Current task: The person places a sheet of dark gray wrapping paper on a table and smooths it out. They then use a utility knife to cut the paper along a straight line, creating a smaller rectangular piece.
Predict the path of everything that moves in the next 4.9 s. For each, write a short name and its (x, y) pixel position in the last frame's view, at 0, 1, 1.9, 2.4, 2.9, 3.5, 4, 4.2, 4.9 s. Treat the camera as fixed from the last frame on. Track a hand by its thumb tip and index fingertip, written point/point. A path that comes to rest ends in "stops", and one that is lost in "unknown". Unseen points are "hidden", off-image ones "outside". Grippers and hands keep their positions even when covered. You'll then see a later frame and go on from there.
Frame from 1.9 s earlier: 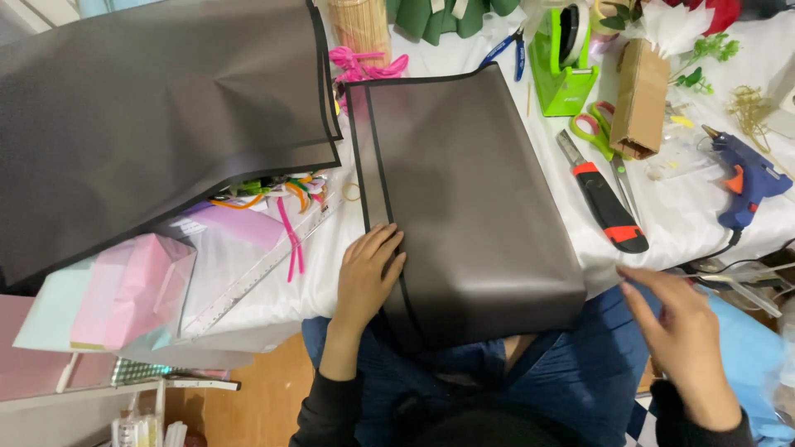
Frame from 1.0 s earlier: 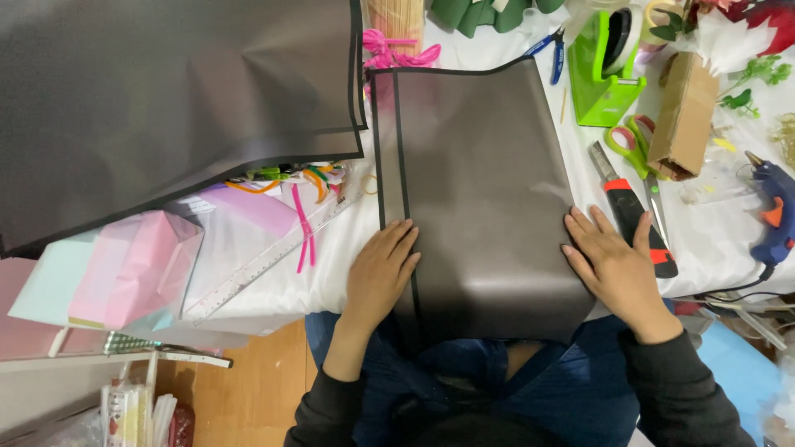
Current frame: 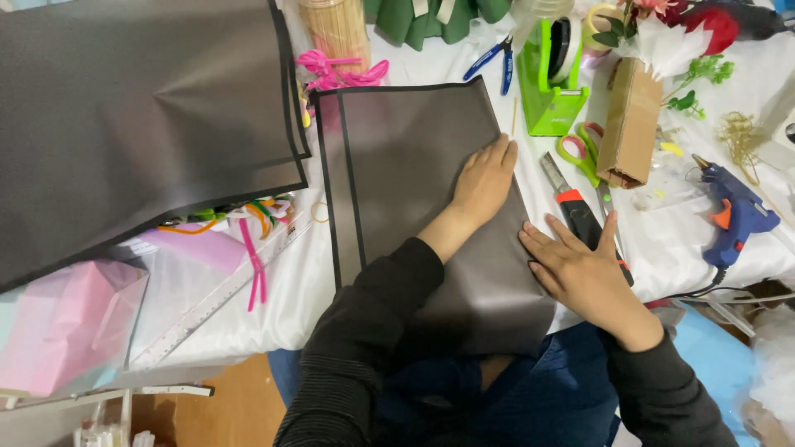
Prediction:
dark gray wrapping paper sheet with black border: (425, 211) (444, 211) (445, 215) (445, 214) (449, 210) (437, 214) (435, 226) (435, 234) (439, 244)
left hand: (509, 167)/(516, 150) (503, 127)/(488, 94) (508, 123)/(491, 92) (511, 131)/(492, 92) (495, 108)/(490, 86) (537, 214)/(539, 200) (503, 369)/(525, 362) (506, 363)/(531, 357) (487, 389)/(490, 390)
right hand: (531, 264)/(520, 237) (527, 198)/(528, 189) (514, 167)/(519, 163) (539, 226)/(538, 231) (543, 241)/(549, 246) (552, 244)/(549, 243) (546, 241)/(546, 240) stops

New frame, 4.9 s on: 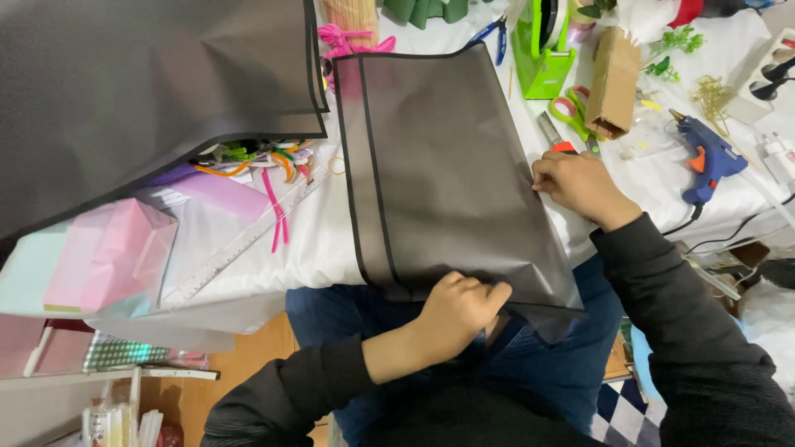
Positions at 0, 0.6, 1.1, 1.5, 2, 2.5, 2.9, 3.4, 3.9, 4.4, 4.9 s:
dark gray wrapping paper sheet with black border: (445, 184) (450, 196) (441, 183) (444, 190) (447, 184) (447, 182) (448, 184) (450, 182) (450, 178) (444, 165) (442, 164)
black and orange utility knife: (565, 151) (565, 151) (565, 151) (565, 151) (574, 169) (627, 206) (591, 262) (573, 234) (565, 229) (562, 224) (570, 225)
left hand: (492, 301)/(495, 298) (511, 337)/(515, 311) (506, 214)/(522, 198) (478, 181)/(483, 157) (474, 186)/(474, 136) (462, 177)/(473, 138) (470, 182)/(475, 136) (489, 143)/(483, 129) (503, 133)/(500, 121) (513, 137)/(503, 108) (521, 157)/(503, 106)
right hand: (540, 189)/(542, 186) (541, 188)/(537, 181) (538, 187)/(546, 185) (543, 190)/(550, 183) (566, 182)/(574, 161) (637, 243)/(638, 199) (609, 298)/(599, 257) (579, 263)/(574, 219) (561, 252)/(563, 212) (555, 242)/(560, 206) (567, 246)/(570, 213)

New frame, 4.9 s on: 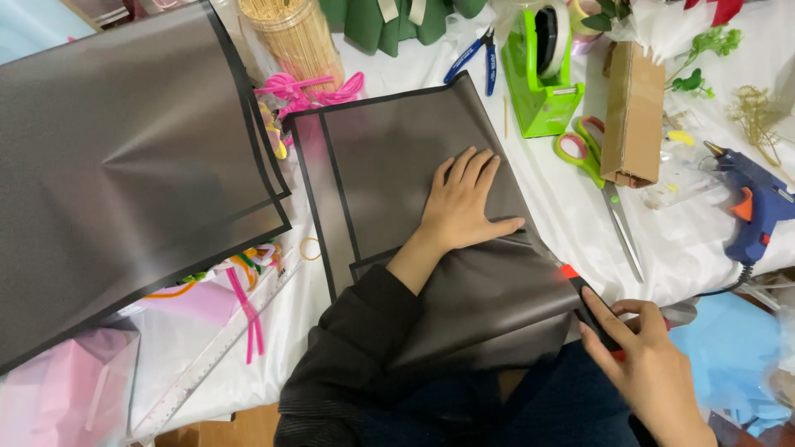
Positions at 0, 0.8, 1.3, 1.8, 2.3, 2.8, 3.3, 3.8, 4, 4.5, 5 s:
dark gray wrapping paper sheet with black border: (429, 233) (429, 236) (437, 235) stops
black and orange utility knife: (586, 299) (579, 279) (586, 278) (574, 254) (563, 231) (547, 211) (537, 190) (525, 170) (523, 164) (521, 162) (509, 146)
left hand: (521, 222)/(495, 158) (520, 213)/(496, 158) (500, 163)/(490, 130) (498, 162)/(490, 128) (503, 163)/(489, 128) (488, 154)/(490, 128) (491, 153)/(490, 128) (491, 154)/(486, 124) (491, 155)/(485, 122) (477, 130)/(477, 104) (474, 128)/(470, 97)
right hand: (585, 335)/(586, 292) (584, 318)/(582, 276) (590, 315)/(584, 275) (583, 300)/(573, 253) (592, 279)/(561, 228) (560, 246)/(551, 207) (547, 225)/(543, 188) (545, 202)/(530, 163) (531, 190)/(526, 156) (525, 184)/(525, 157) (509, 171)/(513, 142)

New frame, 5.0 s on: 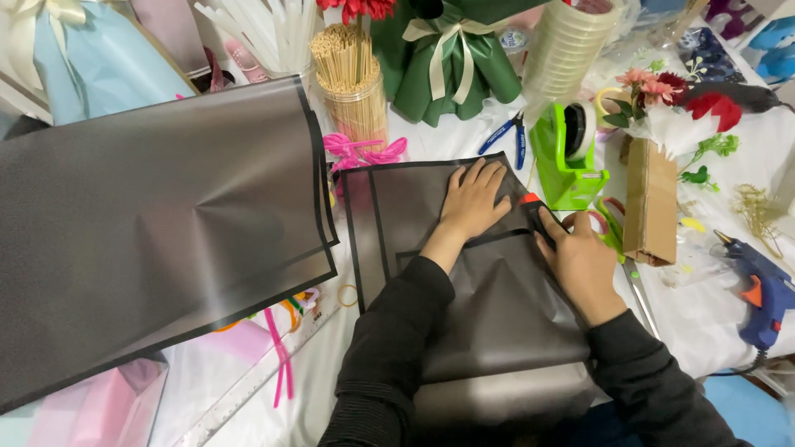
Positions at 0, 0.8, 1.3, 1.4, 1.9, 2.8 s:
dark gray wrapping paper sheet with black border: (467, 292) (469, 293) (468, 293) (469, 292) (472, 294) (468, 331)
black and orange utility knife: (538, 216) (527, 197) (526, 196) (525, 191) (573, 175) (604, 319)
left hand: (507, 197)/(503, 170) (507, 197)/(503, 168) (507, 199)/(503, 168) (508, 198)/(503, 169) (509, 197)/(508, 165) (442, 355)/(411, 312)
right hand: (537, 238)/(542, 213) (525, 220)/(531, 195) (524, 217)/(531, 192) (525, 210)/(531, 185) (571, 200)/(583, 171) (578, 345)/(562, 327)

